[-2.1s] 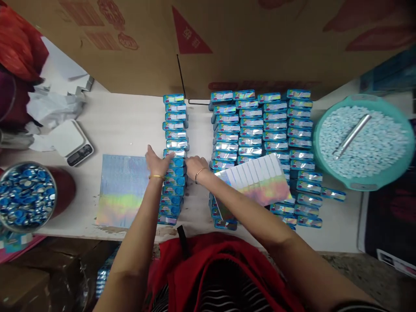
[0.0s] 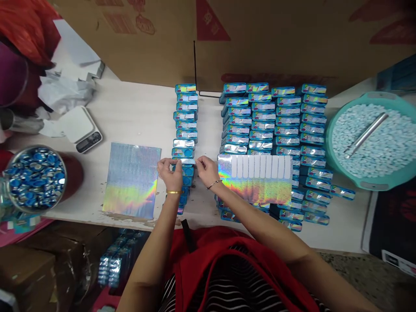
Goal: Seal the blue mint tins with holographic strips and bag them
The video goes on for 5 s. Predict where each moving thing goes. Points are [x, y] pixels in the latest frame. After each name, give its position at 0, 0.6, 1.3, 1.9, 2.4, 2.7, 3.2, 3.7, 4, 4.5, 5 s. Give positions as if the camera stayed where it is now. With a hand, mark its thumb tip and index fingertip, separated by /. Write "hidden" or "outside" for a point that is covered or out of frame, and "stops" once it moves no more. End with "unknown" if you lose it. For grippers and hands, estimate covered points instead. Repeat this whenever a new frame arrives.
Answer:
holographic sealing strip: [186, 161] [185, 152] [184, 151] [184, 151] [184, 151] [184, 151] [184, 151] [184, 151] hidden hidden hidden
holographic sealing strip: hidden hidden hidden hidden [223, 170] [205, 174] [187, 162] [182, 162] stops
left hand: [179, 160]/[178, 163] [181, 153]/[173, 152] [225, 154]/[225, 150] [217, 157]/[219, 158] [225, 183]/[223, 183] [198, 173]/[190, 174] [181, 162]/[178, 163] [182, 163]/[165, 154] [192, 160]/[186, 151] [220, 153]/[222, 152] [215, 179]/[212, 180]
right hand: [196, 159]/[198, 166] [195, 153]/[194, 155] [237, 151]/[232, 148] [232, 152]/[227, 151] [233, 149]/[228, 150] [215, 167]/[211, 171] [195, 161]/[198, 167] [194, 167]/[190, 162] [200, 170]/[194, 170] [232, 154]/[226, 152] [233, 152]/[228, 151]

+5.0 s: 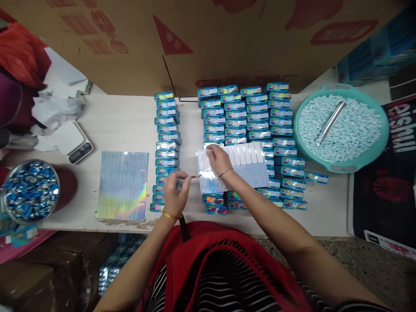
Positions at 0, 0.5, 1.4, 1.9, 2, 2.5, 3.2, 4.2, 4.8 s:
holographic sticker sheet with white backing: [233, 168] [231, 170] [231, 170] [234, 169] [235, 169] [235, 172] [227, 288] outside [182, 247]
holographic sealing strip: [192, 177] [174, 181] [171, 171] [163, 178] [163, 178] [163, 178] hidden hidden hidden
left hand: [189, 177]/[187, 178] [164, 182]/[161, 184] [165, 174]/[145, 166] [203, 179]/[198, 178] [204, 179]/[201, 177] [210, 186]/[205, 173] outside/[203, 272] unknown
right hand: [208, 151]/[205, 151] [175, 180]/[181, 186] [175, 188]/[173, 174] [212, 183]/[214, 165] [212, 183]/[213, 166] [215, 177]/[217, 161] outside/[178, 234] outside [243, 242]/[251, 250]

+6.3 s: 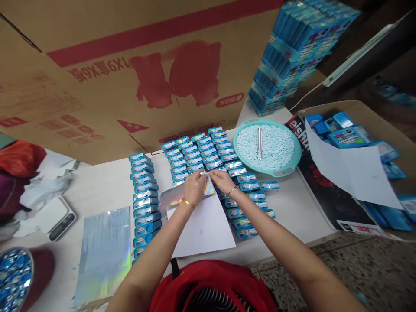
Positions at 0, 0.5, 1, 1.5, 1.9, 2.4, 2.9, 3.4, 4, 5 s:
holographic sticker sheet with white backing: [200, 218] [198, 212] [203, 215] [205, 208] [211, 201] stops
holographic sealing strip: hidden hidden hidden [214, 187] [162, 231] [147, 243] [149, 235] stops
holographic sealing strip: hidden hidden hidden hidden [127, 220] [115, 235] [129, 220] [122, 227] [118, 246] [146, 248]
left hand: [206, 178]/[208, 178] [204, 176]/[205, 162] [207, 179]/[213, 165] [209, 184]/[203, 166] [151, 234]/[131, 220] [139, 248]/[122, 237] [143, 237]/[129, 226] [148, 234]/[123, 227] [128, 246]/[123, 244] [143, 248]/[142, 249]
right hand: [209, 173]/[210, 180] [213, 174]/[213, 177] [214, 174]/[215, 176] [221, 171]/[221, 174] [181, 217]/[179, 210] [154, 243]/[158, 247] [159, 235]/[161, 239] [163, 242]/[160, 225] [161, 234]/[162, 230] [154, 243]/[161, 248]

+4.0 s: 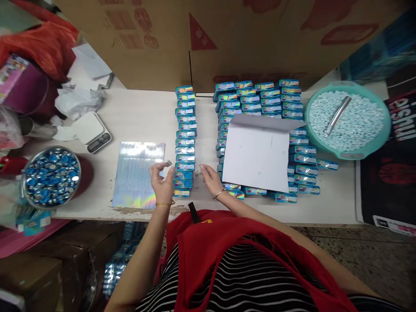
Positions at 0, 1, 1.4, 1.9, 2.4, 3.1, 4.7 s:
holographic sealing strip: [167, 164] [185, 176] [186, 176] [183, 174] hidden hidden [185, 177]
left hand: [174, 168]/[167, 165] [179, 176]/[178, 177] [180, 176]/[175, 175] [180, 171]/[163, 162] [266, 109]/[267, 106] [286, 115]/[283, 117] [181, 185]/[180, 187]
right hand: [201, 169]/[198, 168] [194, 175]/[197, 181] [194, 176]/[195, 177] [191, 185]/[187, 180] [285, 117]/[279, 125] [300, 114]/[297, 127] [196, 184]/[196, 190]

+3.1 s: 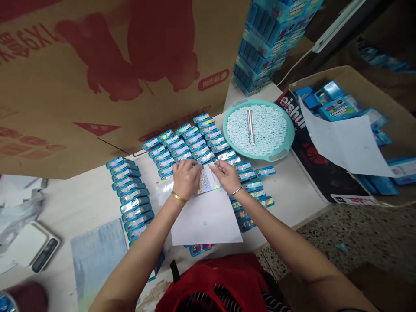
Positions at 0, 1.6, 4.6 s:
holographic sticker sheet with white backing: [203, 208] [201, 211] outside
left hand: [201, 169]/[202, 168] [146, 275]/[145, 279] outside
right hand: [210, 167]/[217, 173] [161, 265]/[164, 271] outside/[125, 307]

